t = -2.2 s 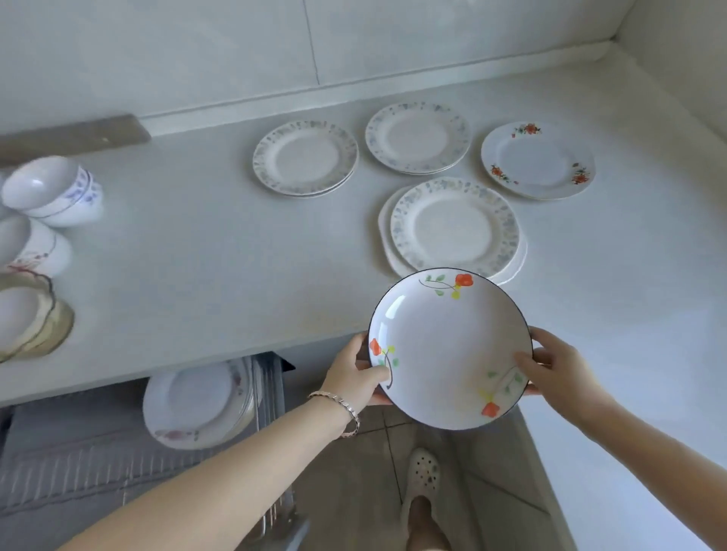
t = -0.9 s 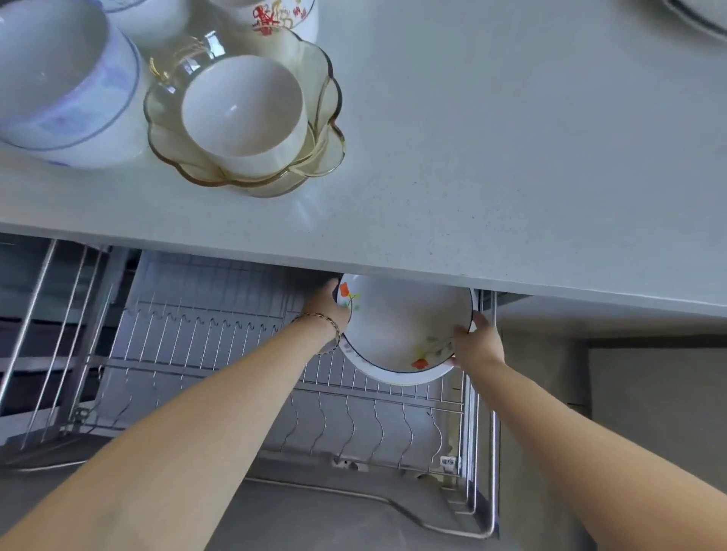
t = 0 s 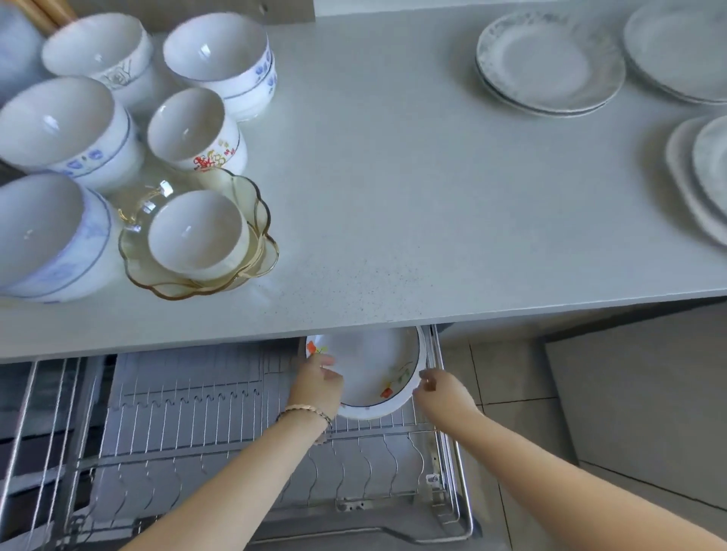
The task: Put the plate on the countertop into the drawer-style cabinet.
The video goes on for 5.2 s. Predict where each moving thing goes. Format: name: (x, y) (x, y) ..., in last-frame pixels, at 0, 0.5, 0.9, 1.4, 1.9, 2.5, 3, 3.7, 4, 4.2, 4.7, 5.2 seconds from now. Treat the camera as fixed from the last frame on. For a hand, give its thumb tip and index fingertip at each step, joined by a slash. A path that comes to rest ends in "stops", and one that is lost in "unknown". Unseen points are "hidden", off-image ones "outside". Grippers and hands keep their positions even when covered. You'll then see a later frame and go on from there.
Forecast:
stack of scalloped plates topped with a floral plate: (710, 170) (710, 170) (715, 208) (706, 217) (608, 292) (279, 527) (216, 467) (245, 379) stops
left hand: (331, 379)/(339, 367) (638, 233)/(675, 224) outside/(672, 175) (710, 204)/(679, 203) (589, 315)/(567, 316) outside (104, 513)/(105, 492) (182, 385)/(183, 373) (191, 381)/(189, 367) (193, 383)/(190, 372) (190, 369)/(185, 365) (196, 380)/(193, 378)
right hand: (417, 387)/(416, 369) outside/(716, 245) outside outside outside (354, 526)/(369, 541) (275, 453)/(283, 462) (286, 392)/(288, 393) (288, 387)/(292, 382) (288, 392)/(291, 383) (281, 403)/(298, 402) (290, 401)/(290, 393)

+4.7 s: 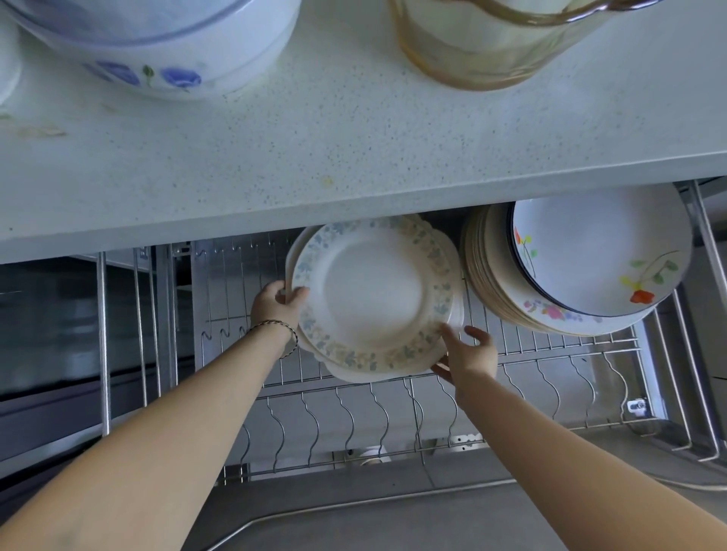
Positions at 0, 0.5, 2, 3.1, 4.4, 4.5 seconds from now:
stack of scalloped plates topped with a floral plate: (376, 294) (379, 294) (368, 249) stops
left hand: (304, 285)/(291, 283) (313, 300)/(302, 299) unknown

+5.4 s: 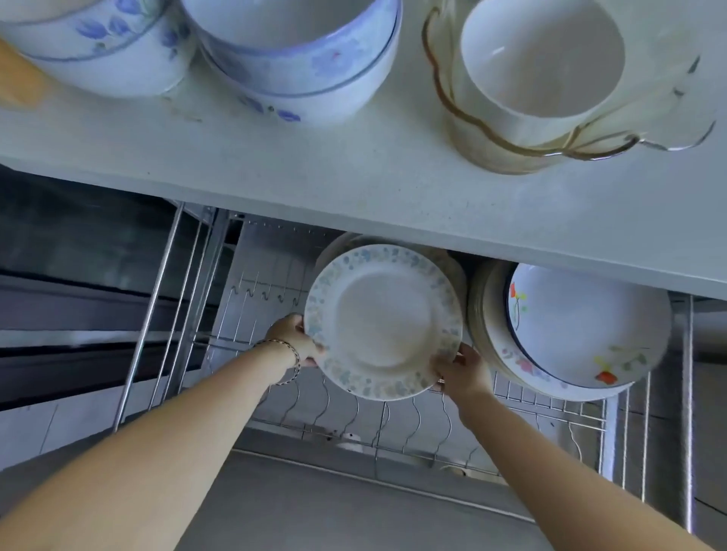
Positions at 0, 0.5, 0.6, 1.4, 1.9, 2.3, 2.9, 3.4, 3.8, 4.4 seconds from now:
stack of small floral-rimmed plates: (383, 322) (379, 305) (379, 305) (382, 301) (382, 300) (392, 290) stops
left hand: (326, 355)/(321, 332) (324, 324)/(312, 313) (325, 324)/(309, 308) (321, 285)/(324, 291) (319, 278)/(320, 286) (392, 347)/(388, 360) unknown
right hand: (431, 364)/(433, 349) (430, 346)/(434, 339) (432, 343)/(437, 335) (432, 338)/(429, 347) (425, 346)/(421, 361) (534, 417)/(536, 431) unknown

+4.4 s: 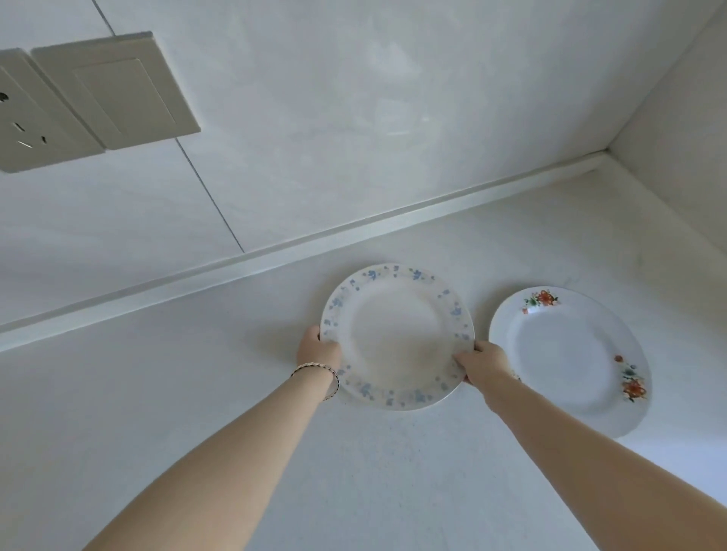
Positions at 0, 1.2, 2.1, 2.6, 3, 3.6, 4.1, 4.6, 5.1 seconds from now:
white plate with blue flowers: (396, 336) outside outside outside outside outside outside outside outside
right hand: (461, 362)/(457, 361) outside outside outside outside outside outside outside outside

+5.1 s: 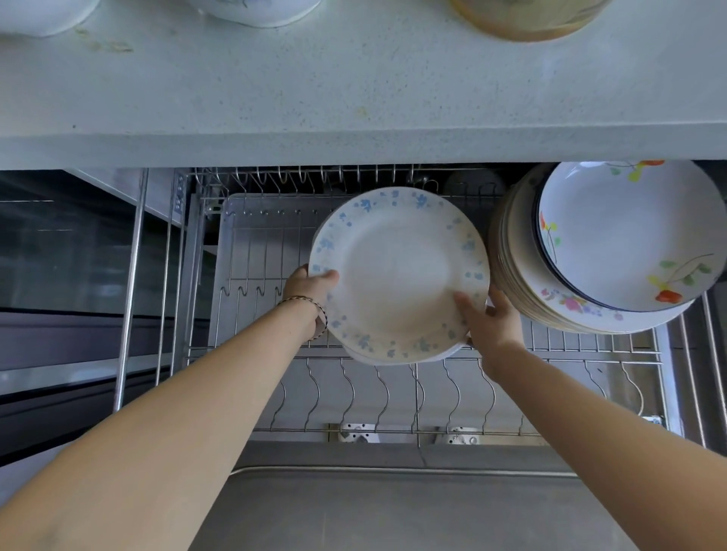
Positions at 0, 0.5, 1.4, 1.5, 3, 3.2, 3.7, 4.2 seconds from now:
white plate with blue flowers: (399, 275) (400, 273) (383, 256) stops
left hand: (335, 274)/(331, 271) (337, 273)/(332, 270) outside outside outside outside outside unknown
right hand: (454, 294)/(466, 283) (455, 290)/(467, 277) outside unknown

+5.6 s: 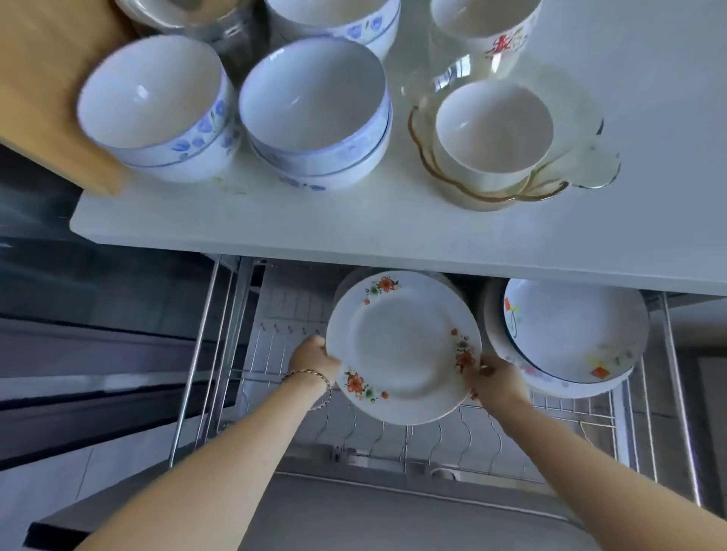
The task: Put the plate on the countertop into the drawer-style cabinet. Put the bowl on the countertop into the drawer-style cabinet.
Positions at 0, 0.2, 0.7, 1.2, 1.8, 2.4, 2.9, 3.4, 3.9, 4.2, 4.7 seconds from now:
white plate with orange flowers: (403, 347) (404, 336) (401, 334) stops
scalloped amber glass bowl with nested white bowl: (496, 134) (496, 134) (496, 134) (496, 134) (496, 134) (512, 228) (304, 408) (272, 325) (294, 297) stops
left hand: (334, 362)/(337, 356) (338, 348)/(341, 344) (334, 336)/(334, 332) (337, 341)/(332, 328) (436, 156)/(426, 154) (472, 294)/(446, 218) (228, 448)/(241, 360) (217, 350)/(213, 304) (195, 350)/(205, 341) (196, 351)/(205, 341) (196, 352)/(205, 336)
right hand: (467, 362)/(463, 365) (463, 355)/(461, 370) (458, 357)/(452, 361) (448, 353)/(459, 352) (570, 197)/(560, 220) (594, 284)/(581, 225) (375, 442)/(351, 383) (281, 365)/(313, 326) (296, 333)/(316, 308) (299, 312)/(314, 303) (305, 327)/(317, 324)

